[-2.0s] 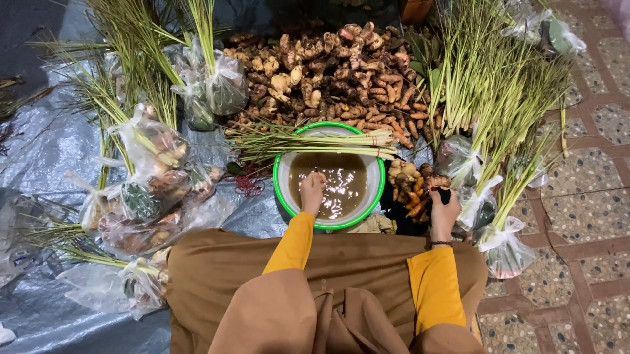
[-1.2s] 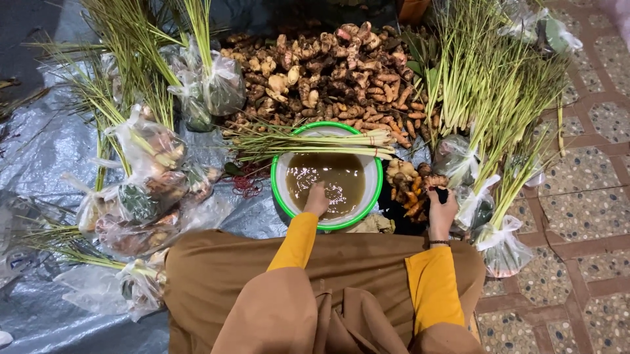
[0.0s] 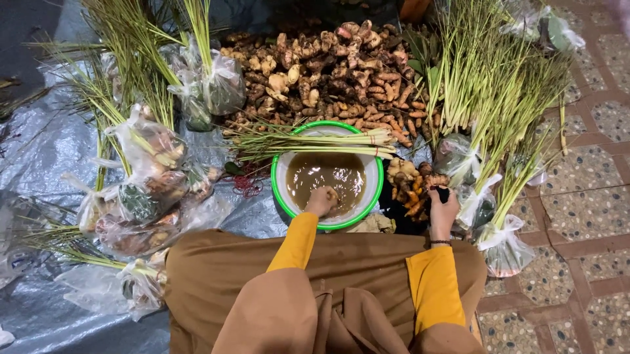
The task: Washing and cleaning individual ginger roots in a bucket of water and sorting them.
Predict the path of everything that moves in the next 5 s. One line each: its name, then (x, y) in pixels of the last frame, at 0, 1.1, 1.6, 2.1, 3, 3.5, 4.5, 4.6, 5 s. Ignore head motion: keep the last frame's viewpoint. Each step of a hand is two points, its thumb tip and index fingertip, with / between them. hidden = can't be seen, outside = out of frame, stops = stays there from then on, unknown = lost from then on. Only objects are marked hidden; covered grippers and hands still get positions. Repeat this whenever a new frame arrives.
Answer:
orange finger-shaped ginger root: (332, 195) (327, 190) (330, 191) (329, 188) (326, 184) (329, 186) (334, 188) (331, 184) (325, 180)
left hand: (337, 203)/(339, 199) (330, 190)/(334, 198) (334, 198)/(336, 192) (326, 196)/(327, 191) (328, 184)/(331, 194) (325, 185)/(328, 195) (335, 194)/(340, 192) (329, 189)/(334, 189) (324, 178)/(331, 189)

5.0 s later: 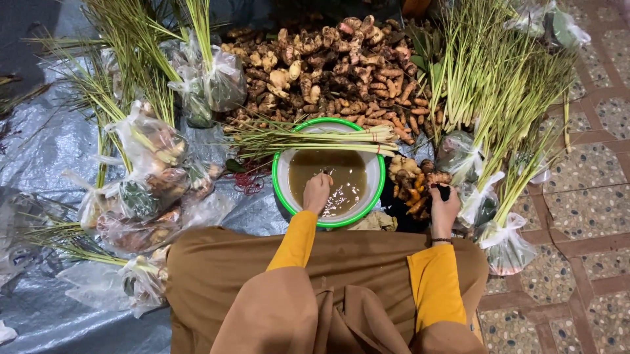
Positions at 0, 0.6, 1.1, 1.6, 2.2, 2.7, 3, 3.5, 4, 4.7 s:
orange finger-shaped ginger root: (327, 178) (335, 187) hidden hidden hidden (336, 192) (333, 187) (329, 179) (326, 178) (320, 180)
left hand: (325, 175)/(333, 187) (336, 196)/(334, 187) (330, 178)/(331, 190) (333, 199)/(333, 195) (336, 201)/(337, 204) (336, 196)/(341, 195) (334, 189)/(332, 193) (328, 178)/(331, 187) (326, 177)/(328, 187) (319, 188)/(321, 169)

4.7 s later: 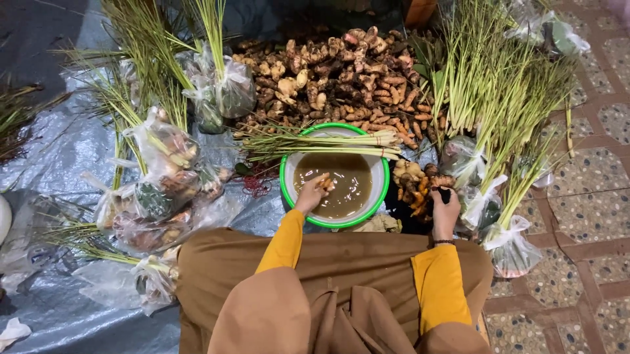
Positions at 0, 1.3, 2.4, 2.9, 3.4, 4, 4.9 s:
small black scrubbing pad: (445, 196) (336, 184) (349, 183) (349, 179) (351, 181) (353, 180) (361, 182)
orange finger-shaped ginger root: (326, 183) hidden (337, 191) (337, 185) (339, 188) (337, 193) (345, 190)
left hand: (325, 191)/(327, 172) (330, 194)/(334, 197) (335, 193)/(334, 203) (329, 189)/(331, 204) (333, 190)/(335, 199) (341, 195)/(339, 200) (345, 198)/(341, 203)
right hand: (435, 189)/(437, 189) (328, 183)/(331, 177) (338, 177)/(341, 188) (346, 175)/(339, 181) (349, 175)/(341, 189) (340, 176)/(342, 188) (353, 173)/(348, 190)

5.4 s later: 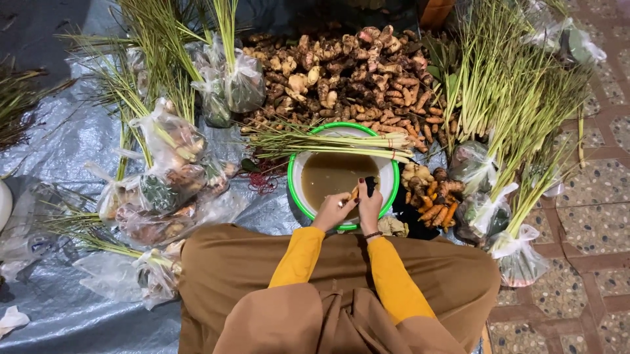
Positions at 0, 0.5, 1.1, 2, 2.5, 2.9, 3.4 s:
small black scrubbing pad: (370, 185) (375, 185) (429, 188) (473, 203) (457, 199) (452, 200) (445, 195)
orange finger-shaped ginger root: (354, 194) (353, 194) (409, 194) (432, 214) stops
left hand: (356, 202)/(350, 208) (346, 190)/(348, 205) (340, 192)/(341, 197) (345, 214)/(344, 206) (347, 202)/(341, 200) (349, 212)/(342, 214) (345, 197)/(347, 195)
right hand: (361, 179)/(357, 195) (376, 174)/(355, 183) (412, 187)/(422, 186) (466, 200)/(464, 205) (448, 196)/(451, 208) (446, 194)/(447, 209) (438, 192)/(438, 192)

